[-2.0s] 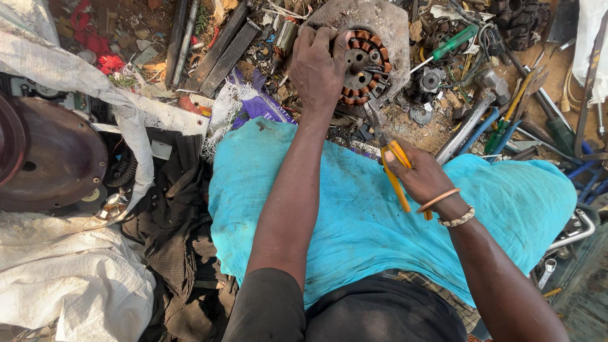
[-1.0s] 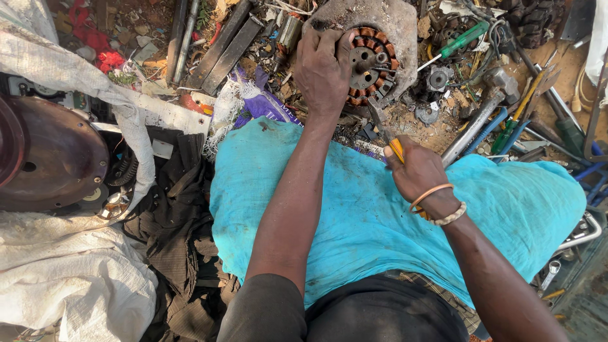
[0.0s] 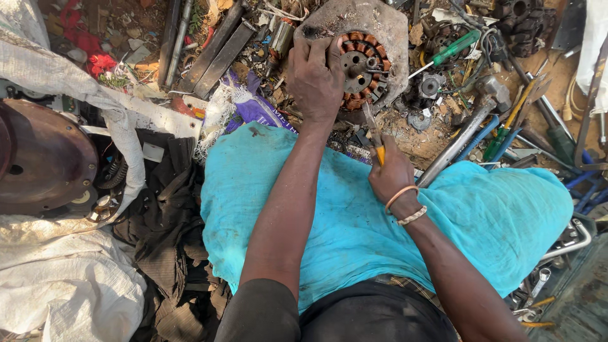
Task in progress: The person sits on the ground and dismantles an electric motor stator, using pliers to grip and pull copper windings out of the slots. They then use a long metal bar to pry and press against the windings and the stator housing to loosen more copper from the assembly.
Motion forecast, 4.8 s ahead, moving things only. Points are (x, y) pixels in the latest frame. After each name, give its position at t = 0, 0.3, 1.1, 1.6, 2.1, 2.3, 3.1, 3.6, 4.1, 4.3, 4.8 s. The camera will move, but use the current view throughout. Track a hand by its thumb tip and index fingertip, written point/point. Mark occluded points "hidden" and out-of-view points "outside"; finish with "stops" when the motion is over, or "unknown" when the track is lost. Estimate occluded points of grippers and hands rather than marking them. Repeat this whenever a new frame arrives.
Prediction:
yellow-handled pliers: (379, 150) (392, 147) (363, 171) (386, 165) (394, 165) (402, 172) (410, 168) (386, 203) (393, 194) (400, 192) (401, 191)
round motor stator with copper windings: (356, 69) (341, 74) (344, 79) (351, 84) (364, 88) (371, 90) (380, 92) (372, 105) stops
left hand: (339, 42)/(328, 43) (303, 40)/(304, 36) (341, 52)/(327, 38) (341, 59)/(325, 51) (353, 60)/(338, 55) (360, 64)/(345, 58) (361, 71)/(350, 66) (348, 87)/(352, 91) (374, 82)/(354, 63) (373, 91)/(350, 76) (366, 88)/(344, 77)
right hand: (375, 152)/(381, 135) (375, 152)/(384, 133) (365, 176)/(357, 168) (382, 176)/(394, 161) (387, 180)/(389, 165) (399, 183)/(394, 191) (421, 185)/(428, 167) (386, 217)/(375, 204) (389, 203)/(381, 193) (393, 200)/(399, 195) (405, 192)/(383, 187)

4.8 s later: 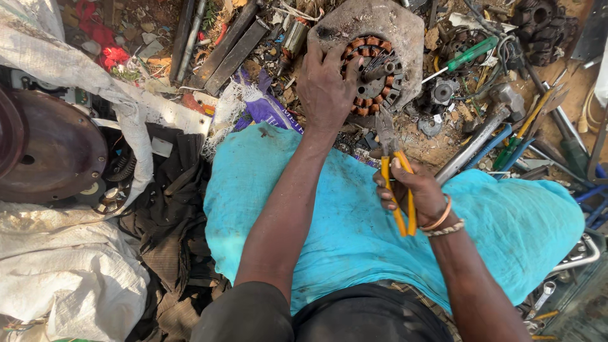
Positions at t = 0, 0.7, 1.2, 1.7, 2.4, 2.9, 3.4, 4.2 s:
yellow-handled pliers: (393, 163) (406, 148) (384, 193) (399, 210) (379, 189) (391, 181) (383, 178) (377, 193)
round motor stator with copper windings: (368, 75) (365, 79) (356, 104) (356, 104) (363, 106) stops
left hand: (361, 58)/(341, 48) (358, 58)/(336, 49) (352, 80)/(338, 102) outside (361, 83)/(358, 68) (361, 85)/(357, 75) (356, 84)/(352, 76) (362, 88)/(348, 77)
right hand: (397, 163)/(376, 160) (401, 161)/(412, 138) (385, 200)/(373, 186) (402, 214)/(389, 196) (377, 197)/(373, 181) (383, 187)/(389, 186) (369, 180)/(371, 163) (375, 200)/(370, 189)

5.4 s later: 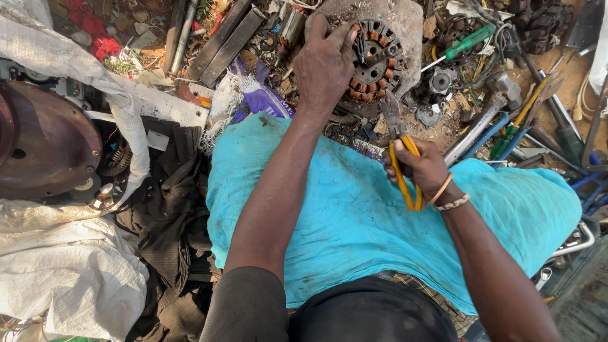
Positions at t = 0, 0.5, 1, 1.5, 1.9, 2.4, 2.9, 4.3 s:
yellow-handled pliers: (402, 145) (391, 132) (364, 163) (387, 155) (409, 143) (390, 150) (401, 133) (394, 190)
round motor stator with copper windings: (369, 61) (370, 61) (368, 64) (370, 61) (369, 61) (373, 60) (372, 63) (357, 89)
left hand: (355, 33)/(346, 24) (355, 41)/(346, 28) (366, 74)/(371, 88) (369, 33)/(353, 20) (366, 40)/(350, 33) (367, 35)/(353, 28) (366, 36)/(351, 29) (330, 71)/(322, 66)
right hand: (397, 143)/(385, 149) (386, 137)/(392, 125) (355, 171)/(349, 165) (387, 161)/(383, 152) (398, 153)/(403, 158) (392, 143)/(372, 136) (388, 135)/(399, 124) (395, 194)/(382, 181)

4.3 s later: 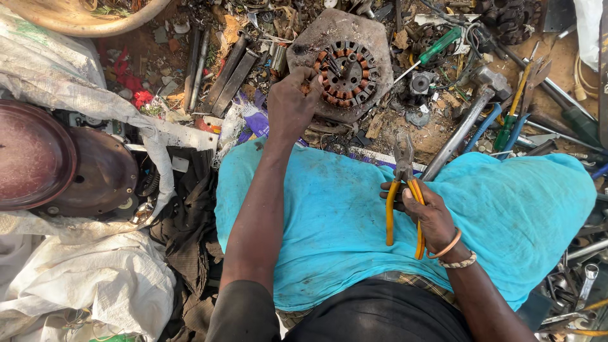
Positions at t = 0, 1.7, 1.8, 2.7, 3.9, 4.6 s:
yellow-handled pliers: (404, 187) (401, 191) (398, 188) (395, 195) (349, 178) (355, 174)
round motor stator with copper windings: (346, 74) (346, 74) (346, 74) (346, 74) (325, 103) (318, 111)
right hand: (404, 190)/(392, 180) (402, 190)/(388, 182) (403, 188)/(390, 179) (396, 195)/(384, 186) (347, 186)/(343, 174) (353, 184)/(361, 171)

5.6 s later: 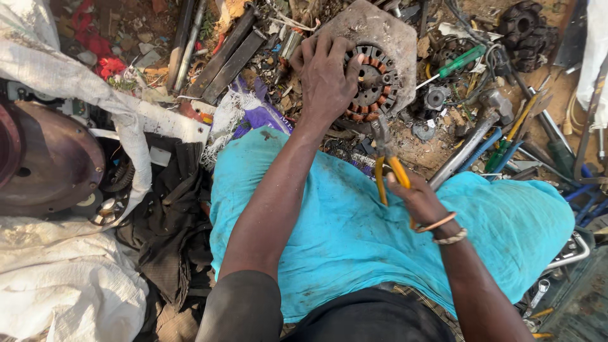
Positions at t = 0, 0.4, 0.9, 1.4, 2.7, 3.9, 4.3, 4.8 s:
yellow-handled pliers: (389, 161) (387, 168) (386, 157) (361, 176) (380, 172) (351, 170) (371, 174) (383, 171)
left hand: (362, 56)/(350, 49) (361, 56)/(349, 50) (362, 55)/(349, 46) (344, 66)/(334, 91) (363, 63)/(340, 54) (347, 87)/(349, 97) (368, 62)/(352, 41) (363, 71)/(343, 54)
right hand: (388, 178)/(382, 169) (394, 168)/(365, 174) (389, 172)/(401, 153) (359, 190)/(350, 175) (382, 169)/(361, 171) (340, 186)/(349, 161) (373, 188)/(368, 173) (385, 181)/(395, 165)

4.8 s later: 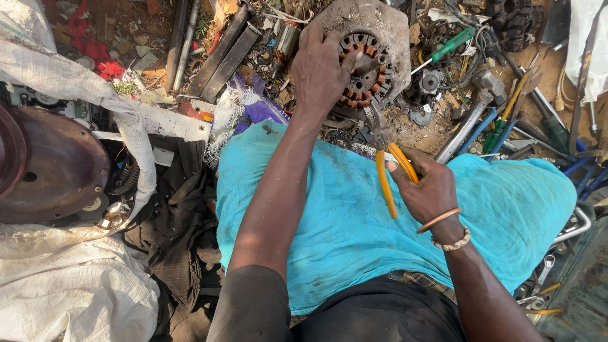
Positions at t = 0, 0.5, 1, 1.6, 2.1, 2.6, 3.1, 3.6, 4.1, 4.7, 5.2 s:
yellow-handled pliers: (388, 153) (386, 145) (394, 147) (379, 137) (354, 167) (419, 182) (412, 184) (403, 184) (400, 184) stops
left hand: (360, 56)/(339, 40) (357, 50)/(333, 40) (351, 49)/(328, 43) (354, 46)/(330, 39) (362, 95)/(328, 111) unknown
right hand: (391, 163)/(399, 147) (386, 157)/(392, 148) (397, 156)/(392, 166) (383, 156)/(392, 140) (355, 178)/(346, 182) (424, 193)/(400, 181) (420, 193)/(396, 183) (411, 193)/(388, 183) (407, 192)/(385, 184) (406, 192)/(383, 183) (402, 190)/(381, 183)

